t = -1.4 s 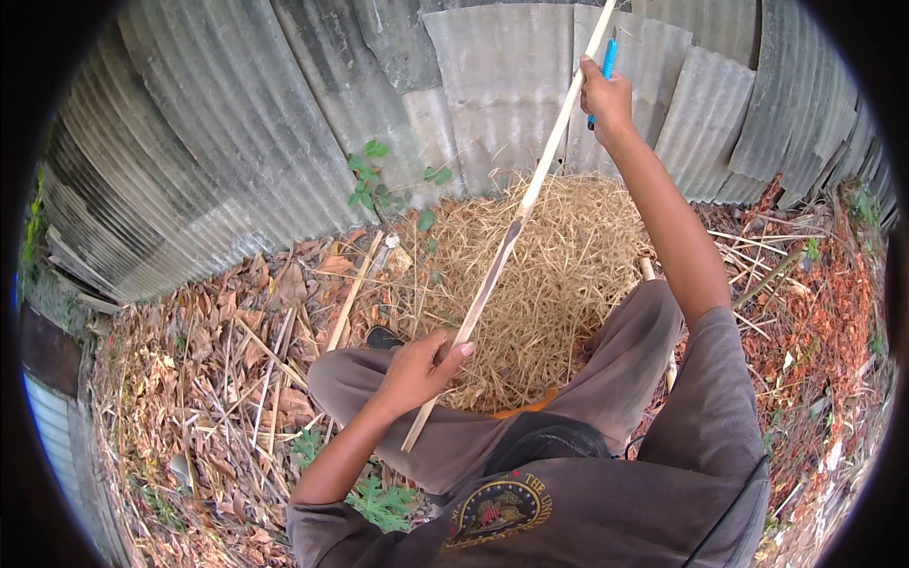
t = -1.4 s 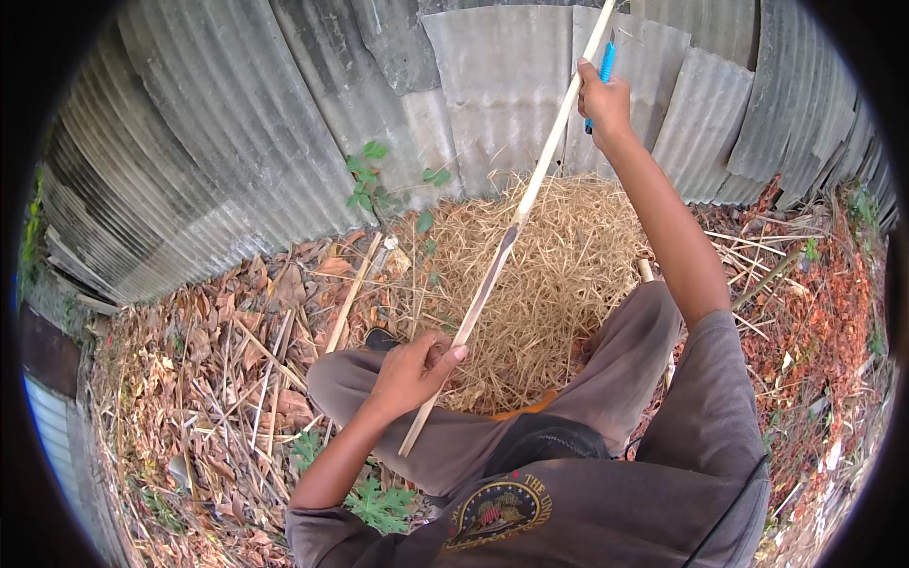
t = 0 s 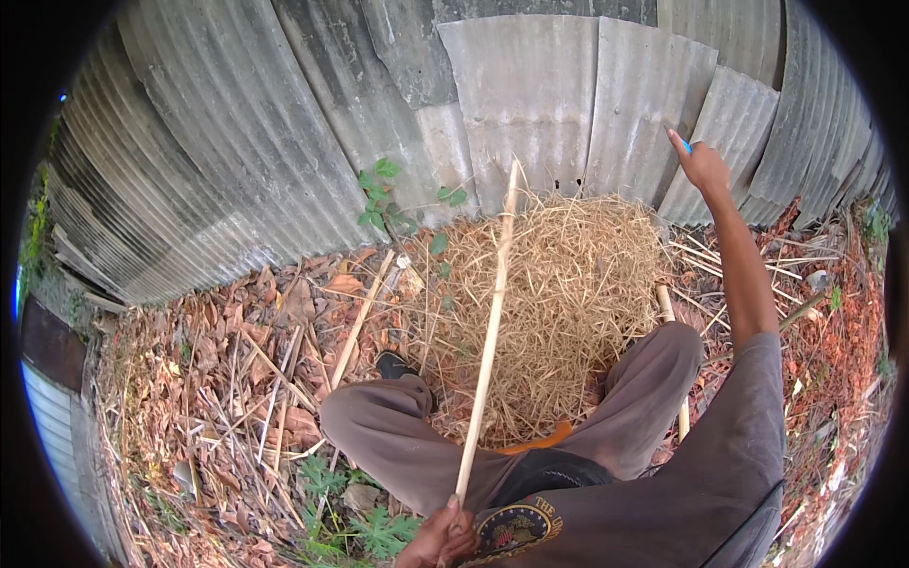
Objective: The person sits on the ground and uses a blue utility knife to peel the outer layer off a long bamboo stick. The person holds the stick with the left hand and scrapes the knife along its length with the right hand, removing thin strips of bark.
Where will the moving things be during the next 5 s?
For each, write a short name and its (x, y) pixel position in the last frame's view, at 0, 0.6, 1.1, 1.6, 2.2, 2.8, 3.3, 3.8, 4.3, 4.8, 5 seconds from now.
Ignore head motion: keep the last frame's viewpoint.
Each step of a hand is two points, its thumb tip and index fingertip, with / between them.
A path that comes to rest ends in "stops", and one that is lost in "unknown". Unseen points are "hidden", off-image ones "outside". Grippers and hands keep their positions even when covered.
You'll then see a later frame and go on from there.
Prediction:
long bamboo stick: (490, 345) (528, 323) (535, 318) (558, 359) (519, 336) (509, 324) (507, 328) (502, 356) (492, 316) (553, 333) (548, 345)
blue utility knife: (687, 148) (592, 204) (603, 200) (631, 188) (558, 265) (544, 279) (539, 305) (533, 314) (514, 308) (612, 197) (610, 228)
left hand: (452, 492)/(456, 530) (480, 447)/(482, 486) (484, 452)/(484, 490) (493, 477)/(491, 512) (497, 399)/(505, 435) (499, 397)/(511, 385) (497, 421)/(487, 393) (491, 450)/(479, 425) (479, 432)/(468, 409) (508, 471)/(503, 453) (496, 489)/(489, 473)
right hand: (664, 136)/(687, 164) (579, 187)/(570, 194) (588, 187)/(577, 194) (607, 182)/(606, 178) (538, 257)/(532, 268) (528, 293)/(552, 294) (520, 328)/(565, 316) (518, 330)/(562, 317) (505, 332)/(548, 297) (598, 203)/(628, 209) (618, 211)/(644, 225)

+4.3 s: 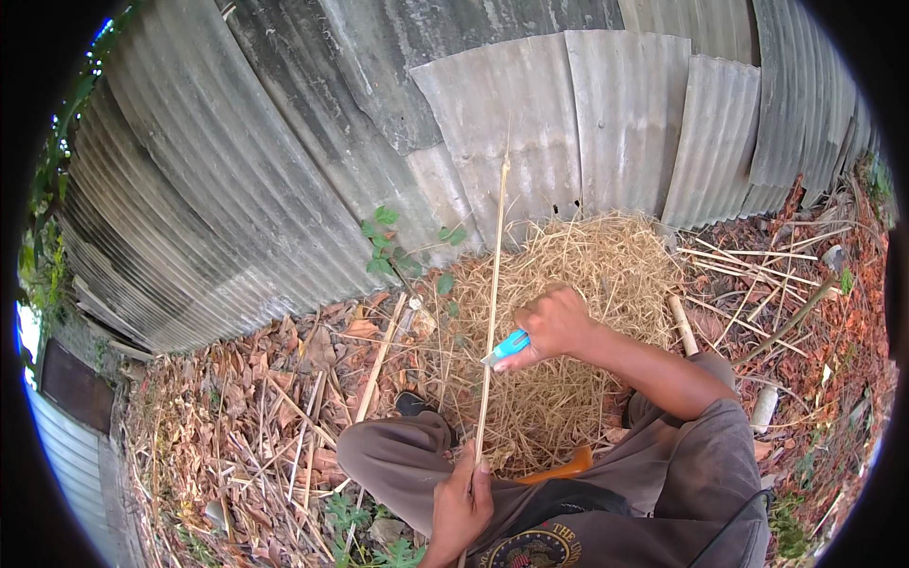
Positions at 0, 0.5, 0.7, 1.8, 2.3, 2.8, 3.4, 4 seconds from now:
long bamboo stick: (489, 355) (553, 365) (553, 376) (490, 342) (482, 345) (520, 351) (538, 375) (532, 387)
blue utility knife: (510, 345) (605, 217) (611, 247) (513, 318) (503, 324) (552, 228) (587, 244) (585, 253)
left hand: (481, 468)/(471, 446) (512, 504)/(509, 486) (505, 520)/(500, 505) (496, 435)/(487, 412) (483, 454)/(485, 430) (502, 487)/(505, 465) (492, 529)/(501, 519) (489, 528)/(494, 515)
right hand: (502, 370)/(544, 331) (591, 225)/(625, 226) (616, 228)/(646, 238) (502, 321)/(545, 305) (491, 354)/(528, 318) (534, 238)/(569, 235) (575, 257)/(603, 241) (568, 263)/(598, 256)

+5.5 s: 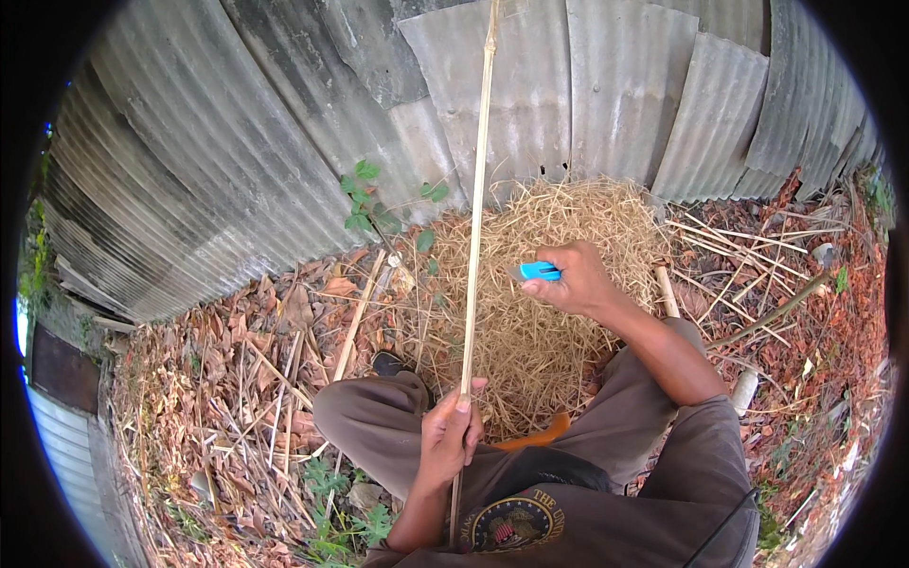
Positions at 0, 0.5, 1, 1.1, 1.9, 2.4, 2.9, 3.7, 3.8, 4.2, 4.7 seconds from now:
long bamboo stick: (473, 270) (491, 318) (487, 318) (492, 319) (511, 356) (452, 307) (473, 302) (495, 310) (502, 315) (534, 338) (459, 377)
blue utility knife: (540, 271) (520, 249) (516, 269) (524, 246) (593, 192) (561, 230) (500, 260) (524, 235) (534, 216) (588, 195) (693, 239)
left hand: (463, 402)/(483, 383) (475, 416)/(497, 408) (476, 426)/(492, 413) (479, 428)/(495, 416) (467, 492)/(467, 476) (443, 427)/(465, 420) (462, 423)/(489, 415) (469, 441)/(500, 438) (472, 449)/(503, 446) (481, 487)/(503, 485) (437, 508)/(457, 510)
right hand: (517, 289)/(546, 278) (502, 268)/(542, 259) (503, 285)/(545, 268) (508, 262)/(549, 251) (583, 198)/(616, 199) (545, 235)/(577, 247) (486, 268)/(528, 264) (504, 245)/(542, 237) (517, 229)/(552, 222) (573, 207)/(602, 198) (669, 231)/(693, 250)

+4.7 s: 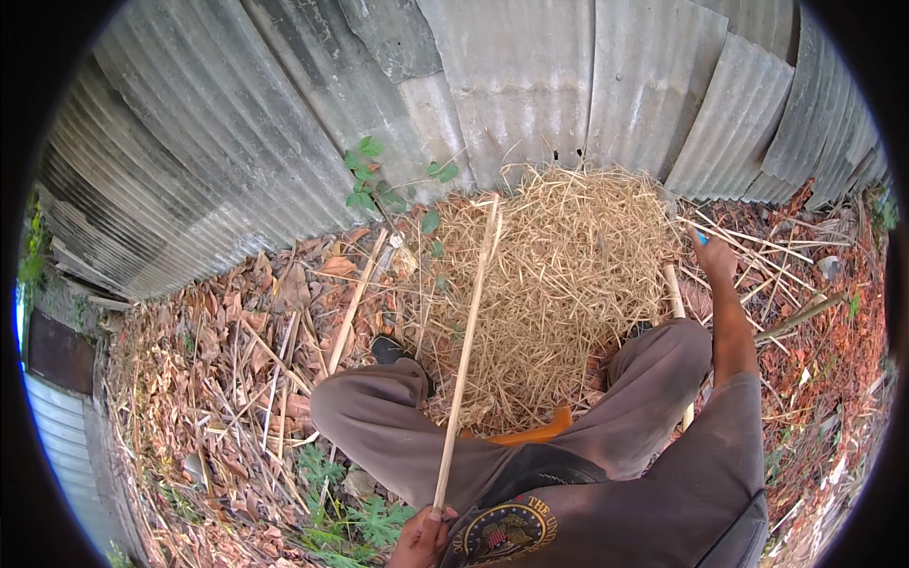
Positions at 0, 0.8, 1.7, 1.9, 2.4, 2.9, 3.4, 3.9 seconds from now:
long bamboo stick: (462, 372) (506, 278) (435, 310) (460, 294) (472, 306) (510, 306) (533, 324) (444, 324)
blue utility knife: (702, 237) (568, 173) (587, 192) (521, 268) (500, 258) (549, 190) (587, 187) (592, 198)
left hand: (438, 508)/(457, 510) (462, 433)/(487, 434) (429, 437)/(459, 436) (445, 417)/(474, 417) (466, 423)/(486, 419) (485, 455)/(500, 452) (486, 483)/(483, 473) (436, 460)/(452, 458)
right hand: (678, 227)/(700, 248) (550, 180)/(580, 181) (577, 199)/(599, 202) (501, 292)/(537, 275) (486, 277)/(528, 256) (533, 194)/(566, 197) (575, 195)/(606, 190) (573, 198)/(605, 220)

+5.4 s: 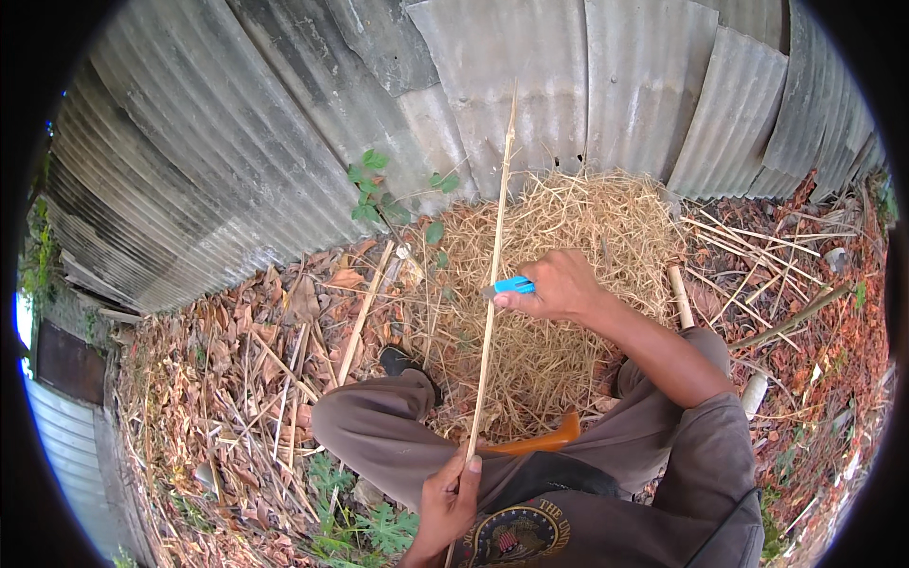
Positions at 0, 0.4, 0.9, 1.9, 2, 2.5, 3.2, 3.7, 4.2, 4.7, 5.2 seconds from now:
long bamboo stick: (487, 338) (531, 331) (496, 353) (514, 334) (516, 334) (449, 317) (480, 318) (500, 305) (512, 346) (471, 314) (536, 328)
blue utility knife: (513, 287) (575, 184) (570, 213) (545, 167) (547, 166) (576, 189) (512, 268) (537, 215) (612, 168) (535, 246) (587, 171)
left hand: (478, 466)/(477, 445) (495, 485)/(495, 463) (441, 490)/(433, 470) (481, 468)/(481, 453) (482, 467)/(484, 452) (433, 440)/(463, 442) (453, 429)/(481, 441) (465, 446)/(489, 462) (472, 491)/(470, 496) (448, 436)/(470, 453) (482, 493)/(494, 514)
right hand: (501, 290)/(546, 283) (559, 191)/(588, 199) (560, 226)/(597, 219) (530, 178)/(544, 167) (532, 173)/(541, 171) (570, 194)/(589, 187) (490, 286)/(533, 275) (519, 221)/(556, 221) (592, 172)/(626, 182) (519, 247)/(556, 258) (563, 173)/(588, 191)

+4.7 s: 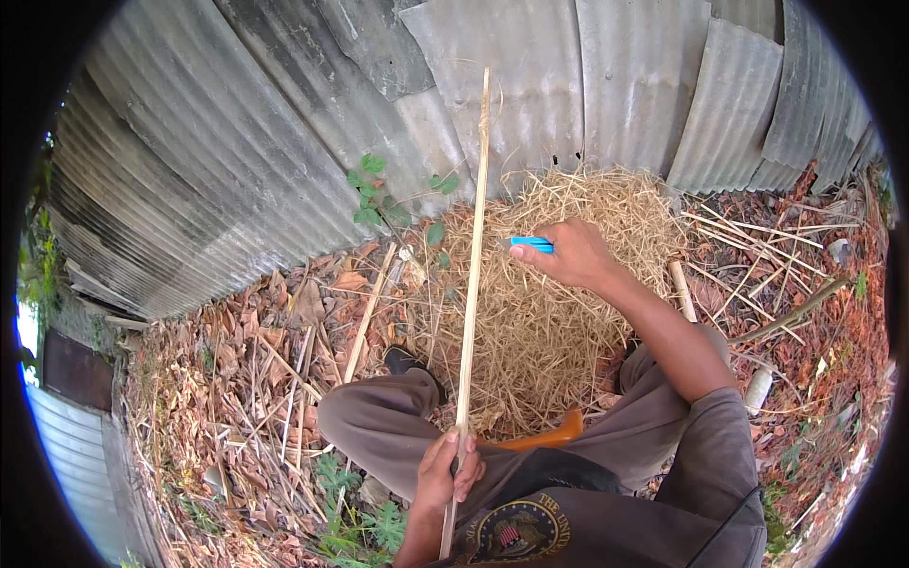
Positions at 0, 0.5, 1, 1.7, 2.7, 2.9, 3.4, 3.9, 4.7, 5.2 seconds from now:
long bamboo stick: (470, 312) (535, 326) (446, 341) (500, 295) (553, 336) (536, 366) (478, 303) (472, 312) (545, 340) (505, 339)
blue utility knife: (533, 244) (584, 169) (656, 176) (535, 207) (604, 163) (667, 180) (507, 312) (501, 289) (607, 176) (569, 207)
left hand: (448, 433)/(470, 450) (481, 489)/(493, 510) (438, 474)/(453, 491) (468, 417)/(486, 442) (497, 493)/(506, 514) (488, 516)/(489, 532) (460, 421)/(476, 438) (464, 448)/(479, 463) (498, 493)/(491, 501) (482, 471)/(486, 485)
right hand: (517, 246)/(555, 256) (559, 171)/(586, 189) (633, 166)/(657, 196) (507, 234)/(546, 238) (592, 154)/(625, 168) (642, 161)/(671, 185) (495, 328)/(534, 303) (488, 308)/(533, 280) (592, 185)/(621, 179) (543, 211)/(587, 233)

